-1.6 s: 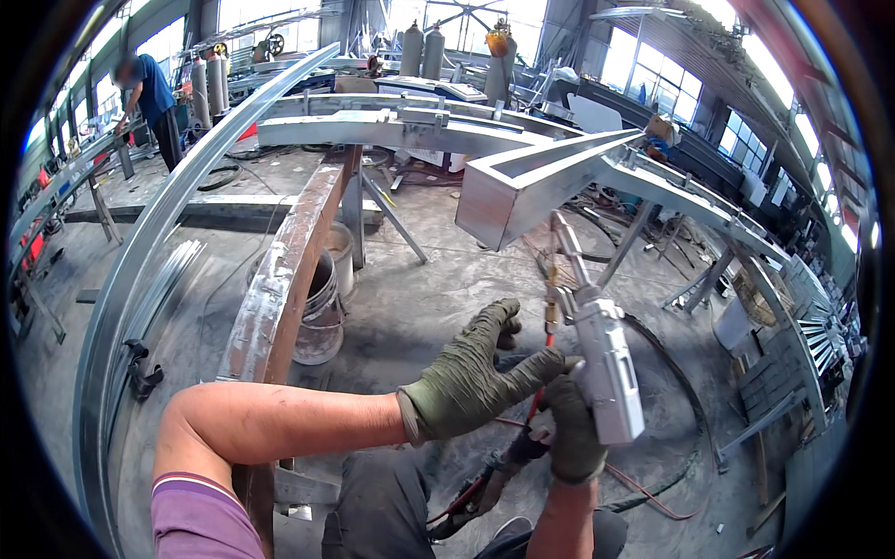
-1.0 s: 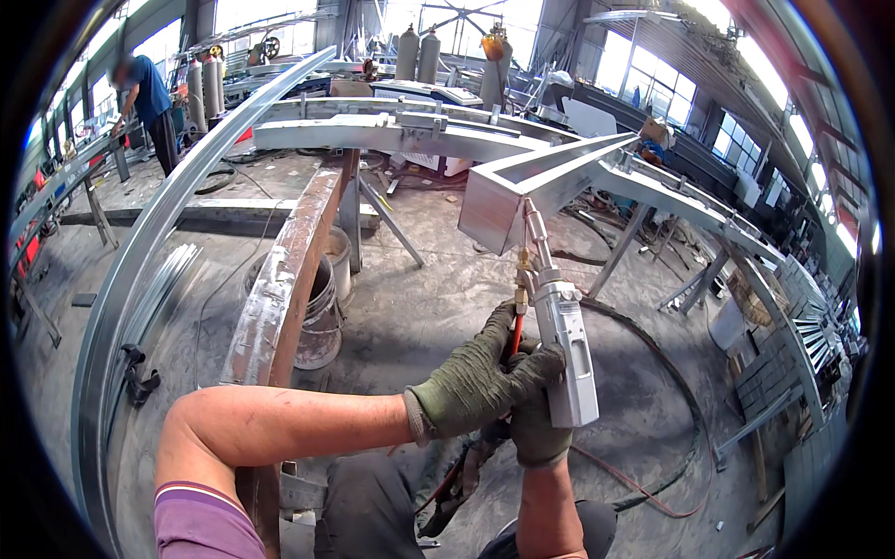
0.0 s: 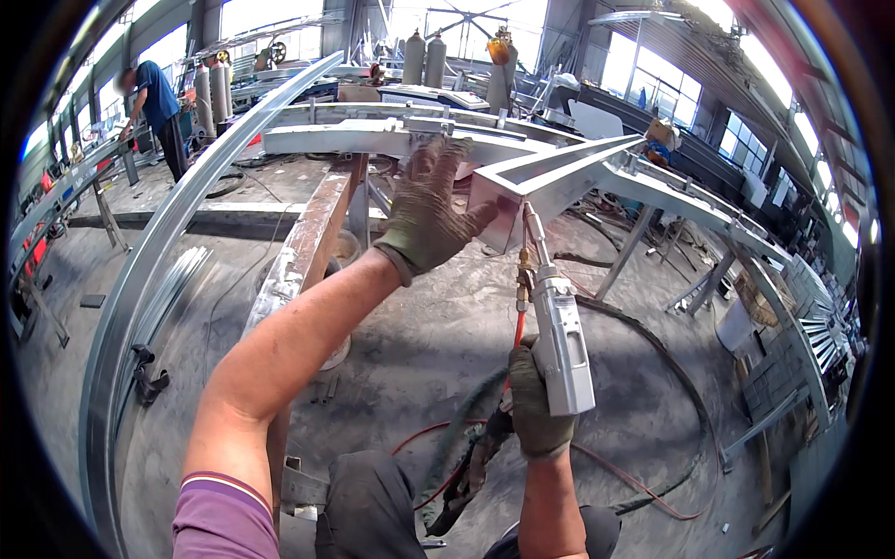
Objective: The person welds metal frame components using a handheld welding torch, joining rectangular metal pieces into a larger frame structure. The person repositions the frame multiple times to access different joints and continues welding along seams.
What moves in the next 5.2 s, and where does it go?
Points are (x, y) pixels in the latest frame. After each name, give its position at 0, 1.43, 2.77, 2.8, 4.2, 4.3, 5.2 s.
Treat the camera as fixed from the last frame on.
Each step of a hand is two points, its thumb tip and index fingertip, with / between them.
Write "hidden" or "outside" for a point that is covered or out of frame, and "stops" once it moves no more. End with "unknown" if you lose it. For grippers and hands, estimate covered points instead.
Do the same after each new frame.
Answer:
left hand: (492, 208)/(466, 144) (481, 263)/(499, 227) (481, 256)/(506, 220) (482, 255)/(507, 220) (502, 264)/(473, 280) (513, 270)/(485, 289) (519, 287)/(504, 296)
right hand: (514, 355)/(522, 350) (512, 357)/(518, 354) (508, 364)/(512, 367) (508, 364)/(512, 367) (507, 366)/(509, 374) (510, 361)/(513, 369) (508, 362)/(510, 363)

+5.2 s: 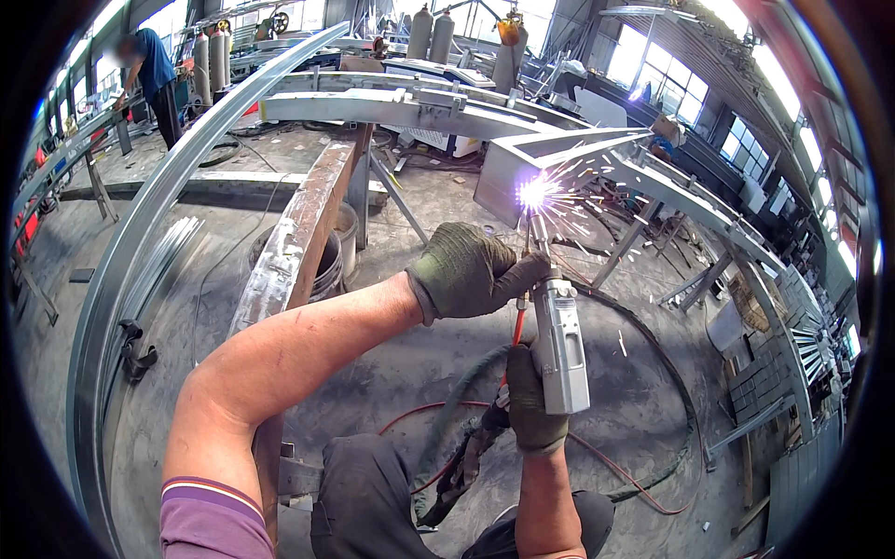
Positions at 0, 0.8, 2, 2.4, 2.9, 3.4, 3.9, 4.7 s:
silver handheld welding torch: (558, 320) (555, 322) (549, 325) (546, 327) (543, 328) (540, 331) (537, 330) (533, 334)
left hand: (533, 273)/(514, 280) (535, 273)/(509, 284) (536, 274)/(493, 293) (535, 276)/(498, 291) (528, 277)/(498, 293) (526, 276)/(498, 293) (521, 279)/(493, 290) (501, 290)/(483, 322)
right hand: (516, 350)/(518, 351) (514, 351)/(515, 355) (511, 355)/(511, 360) (510, 357)/(511, 362) (506, 360)/(506, 364) (505, 362)/(504, 366) (502, 361)/(503, 368) (505, 360)/(509, 355)

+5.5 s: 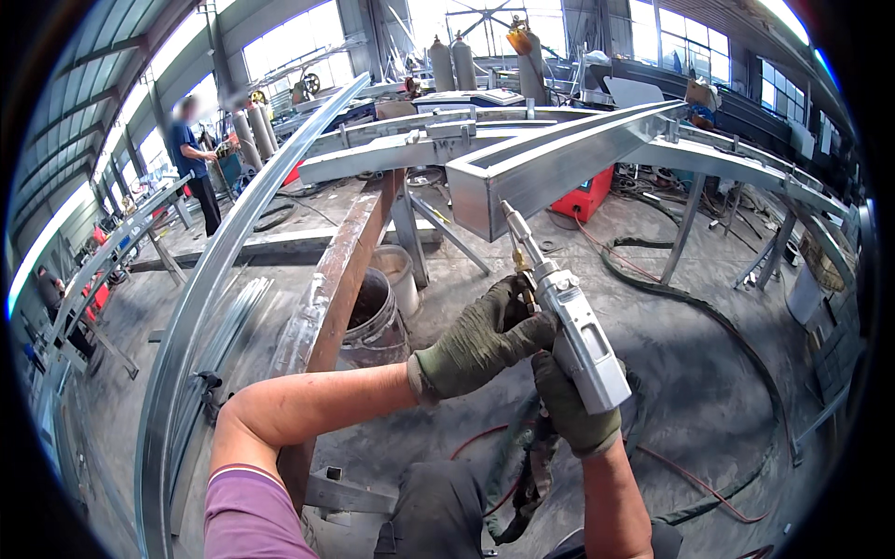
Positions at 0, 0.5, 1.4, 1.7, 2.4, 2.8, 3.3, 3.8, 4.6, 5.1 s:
silver handheld welding torch: (573, 317) (570, 303) (565, 296) (564, 295) (564, 298) (565, 301) (563, 333) (560, 329) (557, 314) (555, 314)
left hand: (557, 323)/(558, 284) (552, 326)/(537, 260) (554, 315)/(533, 251) (553, 317)/(532, 255) (557, 321)/(538, 259) (556, 320)/(540, 264) (549, 335)/(542, 305) (546, 335)/(537, 294) (544, 316)/(532, 279) (543, 318)/(528, 279)
right hand: (537, 362)/(543, 352) (537, 350)/(541, 341) (530, 346)/(534, 324) (532, 347)/(535, 323) (532, 351)/(536, 328) (537, 349)/(538, 331) (537, 374)/(541, 363) (534, 374)/(538, 363) (526, 358)/(534, 354) (527, 355)/(534, 355)

